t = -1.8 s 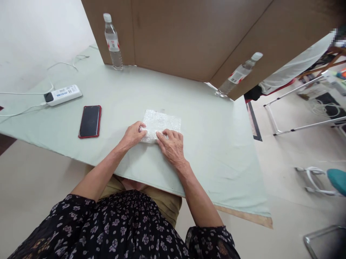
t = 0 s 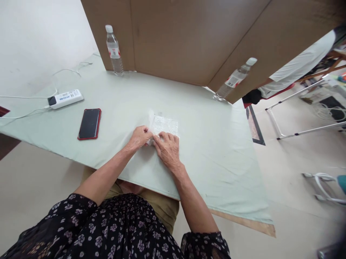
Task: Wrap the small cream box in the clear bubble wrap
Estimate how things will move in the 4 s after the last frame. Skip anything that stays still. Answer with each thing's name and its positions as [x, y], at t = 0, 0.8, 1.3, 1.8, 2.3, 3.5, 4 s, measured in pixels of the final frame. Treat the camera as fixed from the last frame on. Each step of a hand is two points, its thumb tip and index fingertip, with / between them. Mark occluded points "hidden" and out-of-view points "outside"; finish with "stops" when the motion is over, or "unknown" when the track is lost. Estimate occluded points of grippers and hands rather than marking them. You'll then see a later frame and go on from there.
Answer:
clear bubble wrap sheet: [162, 127] [162, 128] [167, 132] [165, 132] [165, 132] [162, 130] [159, 126]
left hand: [151, 134]/[150, 135] [154, 135]/[158, 135] [157, 138]/[160, 137] [160, 140]/[160, 139] [160, 140]/[161, 138] [159, 140]/[161, 133] [158, 137]/[155, 136]
right hand: [155, 142]/[153, 136] [157, 144]/[155, 138] [175, 141]/[181, 136] [168, 136]/[175, 126] [166, 135]/[175, 128] [164, 134]/[170, 126] [158, 144]/[159, 126]

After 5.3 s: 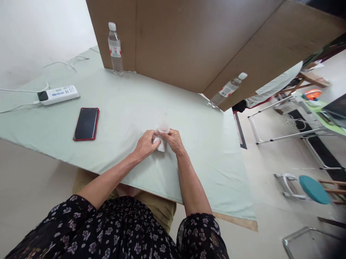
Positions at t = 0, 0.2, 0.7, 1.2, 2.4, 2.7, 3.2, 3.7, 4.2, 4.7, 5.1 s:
clear bubble wrap sheet: [161, 135] [160, 139] [156, 146] [159, 138] [162, 141] stops
left hand: [158, 141]/[158, 136] [156, 141]/[154, 129] [153, 144]/[157, 139] [158, 142]/[160, 136] [160, 147]/[164, 136] [160, 147]/[164, 139] [160, 146]/[165, 136] [160, 146]/[165, 137] stops
right hand: [159, 132]/[158, 135] [159, 138]/[157, 139] [159, 152]/[155, 138] [162, 137]/[160, 138] [168, 136]/[168, 134] [166, 137]/[165, 137] [171, 137]/[170, 137] [169, 138]/[167, 140] [166, 131]/[165, 132] [167, 146]/[167, 132] [160, 148]/[164, 134]

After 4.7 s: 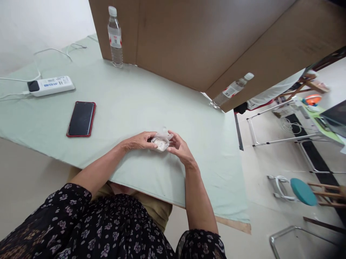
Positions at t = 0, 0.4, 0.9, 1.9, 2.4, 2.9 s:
right hand: [166, 147]/[167, 131] [159, 148]/[164, 134] [162, 145]/[166, 135] [163, 143]/[158, 140] [166, 144]/[168, 136] [157, 148]/[161, 142]

